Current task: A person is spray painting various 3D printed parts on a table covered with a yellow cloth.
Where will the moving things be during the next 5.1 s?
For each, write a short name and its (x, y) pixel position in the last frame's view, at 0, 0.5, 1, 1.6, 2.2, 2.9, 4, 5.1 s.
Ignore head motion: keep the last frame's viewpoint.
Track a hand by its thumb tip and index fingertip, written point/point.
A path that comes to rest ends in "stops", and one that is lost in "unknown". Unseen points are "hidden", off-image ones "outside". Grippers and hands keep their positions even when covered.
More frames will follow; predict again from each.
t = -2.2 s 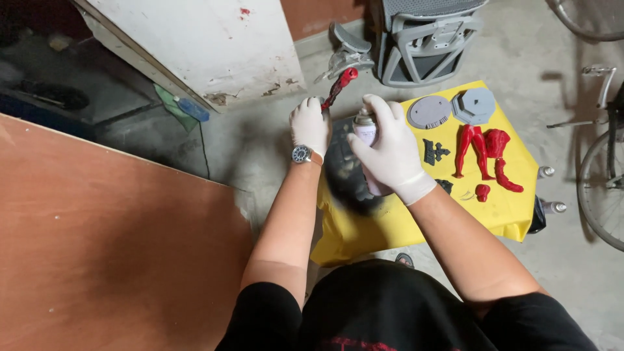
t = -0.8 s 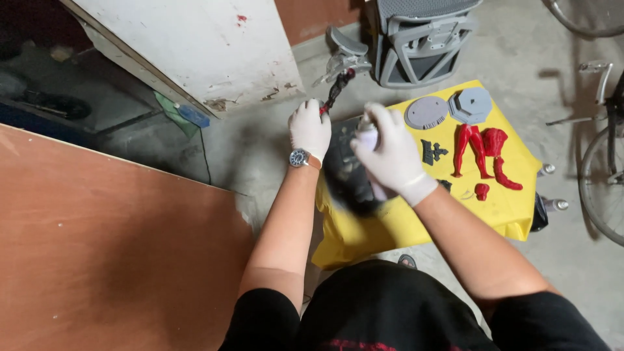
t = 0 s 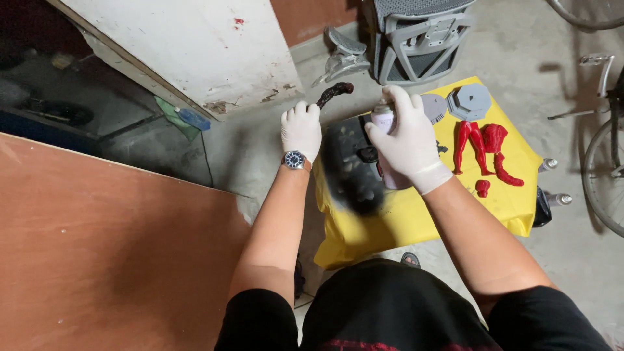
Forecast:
spray paint can: (388, 146) (368, 167) (389, 124) (376, 139) (374, 158) (368, 151) (402, 145) (419, 136)
3D printed figure arm: (332, 92) (330, 86) (330, 83) (335, 86) (334, 82) (337, 82) (334, 93) (349, 98)
left hand: (312, 114)/(312, 118) (316, 110)/(311, 108) (316, 111)/(317, 105) (320, 109)/(318, 104) (324, 106)/(323, 104) (325, 101)/(328, 103) (317, 114)/(324, 117) (327, 116)/(328, 112)
right hand: (367, 132)/(383, 91) (347, 153)/(357, 112) (373, 109)/(389, 67) (359, 123)/(370, 83) (354, 147)/(366, 105) (349, 144)/(360, 104) (382, 128)/(402, 89) (399, 114)/(423, 70)

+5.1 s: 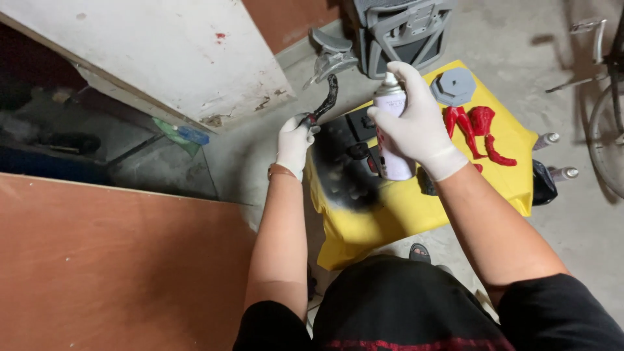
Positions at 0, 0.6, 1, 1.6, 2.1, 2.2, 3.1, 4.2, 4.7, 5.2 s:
spray paint can: (393, 130) (389, 144) (435, 177) (488, 209) (468, 174) (466, 178) (473, 191) (464, 169) (468, 181) (449, 186)
3D printed figure arm: (331, 98) (335, 93) (334, 95) (351, 103) (372, 115) (371, 116) (350, 134) (346, 127) (344, 121) (337, 123)
left hand: (311, 118)/(312, 114) (314, 115)/(313, 108) (317, 118)/(312, 112) (331, 135)/(329, 128) (350, 147)/(352, 143) (349, 149)/(353, 145) (336, 158)/(336, 150) (340, 146)/(341, 145) (342, 139)/(343, 136) (343, 144)/(344, 140)
right hand: (370, 111)/(389, 64) (366, 131)/(380, 85) (411, 162)/(432, 117) (464, 192)/(480, 150) (439, 165)/(454, 116) (434, 167)/(447, 120) (441, 180)/(456, 122) (434, 164)/(438, 102) (439, 178)/(447, 120) (422, 180)/(428, 127)

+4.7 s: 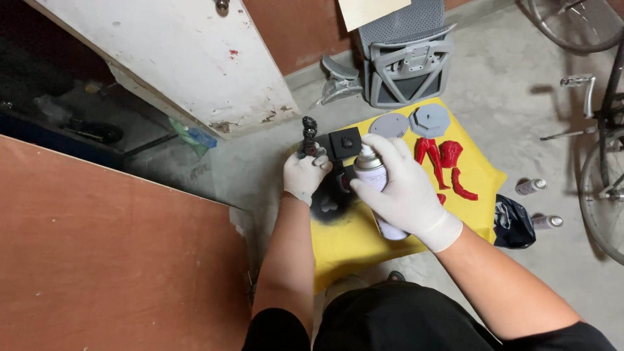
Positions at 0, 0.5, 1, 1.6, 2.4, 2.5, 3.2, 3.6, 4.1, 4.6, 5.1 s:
spray paint can: (378, 193) (365, 196) (381, 211) (398, 208) (448, 233) (443, 233) (337, 196) (337, 182) (314, 180) (361, 229) (356, 226)
3D printed figure arm: (309, 136) (302, 136) (304, 127) (310, 126) (302, 143) (299, 143) (295, 124) (281, 116) (272, 114) (256, 118) (216, 117)
left hand: (306, 151)/(308, 149) (306, 155)/(306, 152) (306, 154)/(310, 148) (309, 150)/(302, 148) (282, 169)/(285, 171) (280, 169)/(281, 171) (284, 144)/(283, 146) (270, 136)/(269, 137) (260, 130)/(259, 131) (251, 144)/(247, 140) (220, 147)/(222, 143)
right hand: (356, 188)/(365, 138) (343, 189)/(353, 143) (358, 205)/(365, 160) (374, 196)/(387, 149) (430, 215)/(444, 180) (425, 216)/(438, 180) (316, 184)/(319, 146) (317, 171)/(330, 130) (296, 167)/(308, 127) (351, 209)/(376, 181) (346, 207)/(373, 182)

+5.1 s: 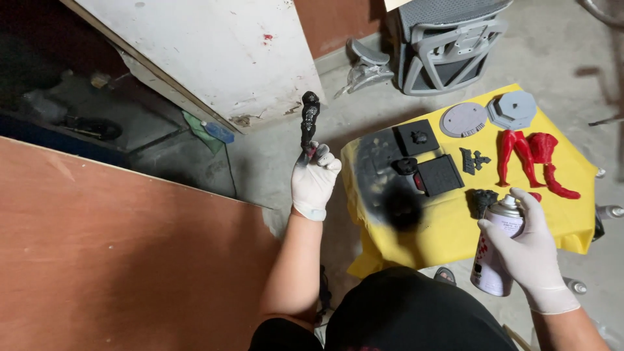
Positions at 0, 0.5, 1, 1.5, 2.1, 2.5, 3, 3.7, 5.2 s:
spray paint can: (497, 248) (493, 243) (532, 265) (561, 284) (571, 271) (581, 273) (590, 281) (594, 285) outside
3D printed figure arm: (309, 119) (280, 127) (368, 180) (379, 173) (380, 174) (381, 174) (375, 156) stops
3D printed figure arm: (555, 186) (555, 186) (555, 186) (555, 186) (555, 186) (555, 186) (555, 186) (555, 186) (562, 209)
left hand: (309, 154)/(311, 150) (296, 161)/(297, 157) (353, 194)/(356, 192) (367, 188)/(372, 185) (369, 193)/(369, 186) (372, 194)/(369, 186) (366, 175)/(365, 168) (428, 185)/(430, 178) (545, 189)/(558, 202)
right hand: (484, 225)/(511, 193) (481, 223)/(511, 191) (526, 238)/(560, 213) (549, 252)/(586, 235) (556, 244)/(586, 222) (568, 246)/(598, 225) (576, 252)/(607, 230) (575, 261)/(606, 239) outside

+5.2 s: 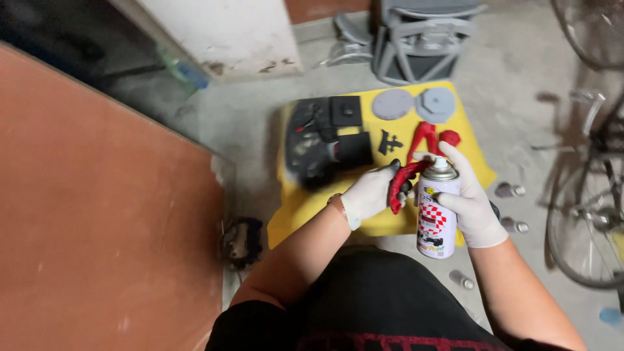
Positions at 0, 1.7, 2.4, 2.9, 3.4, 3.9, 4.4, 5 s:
spray paint can: (437, 210) (423, 137) (267, 109) (260, 80) (253, 101) (261, 93) (265, 88) (262, 105)
3D printed figure arm: (401, 180) (250, 107) (277, 47) (290, 41) (278, 40) (282, 40) (288, 41) (288, 41)
left hand: (400, 164)/(406, 177) (260, 139)/(259, 139) (279, 70)/(283, 76) (286, 67)/(292, 69) (280, 65)/(286, 68) (283, 64)/(289, 68) (290, 67)/(291, 70) (289, 61)/(288, 59)
right hand: (434, 204)/(442, 142) (414, 128)/(411, 136) (255, 93)/(267, 54) (250, 61)/(256, 20) (244, 80)/(250, 41) (248, 77)/(259, 39) (254, 69)/(264, 31) (249, 91)/(261, 53)

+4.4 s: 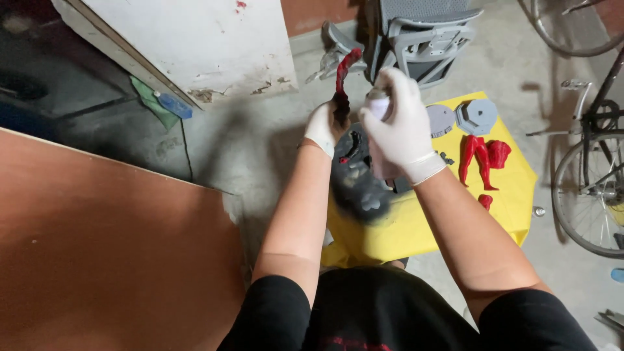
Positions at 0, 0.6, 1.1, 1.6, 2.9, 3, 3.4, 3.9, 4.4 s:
spray paint can: (382, 137) (379, 155) (394, 137) (394, 137) (386, 156) (393, 149) (396, 145) (401, 143) (390, 162)
left hand: (341, 95)/(341, 98) (343, 90)/(339, 87) (335, 92)/(330, 89) (335, 94)/(331, 97) (329, 88)/(326, 93) (330, 88)/(327, 93) (328, 86)/(324, 92) (327, 87)/(324, 89) (322, 83)/(321, 81)
right hand: (365, 115)/(381, 72) (358, 141)/(375, 98) (373, 119)/(398, 74) (380, 112)/(403, 75) (368, 139)/(387, 91) (372, 130)/(391, 87) (379, 122)/(398, 76) (378, 127)/(398, 81) (369, 138)/(387, 94)

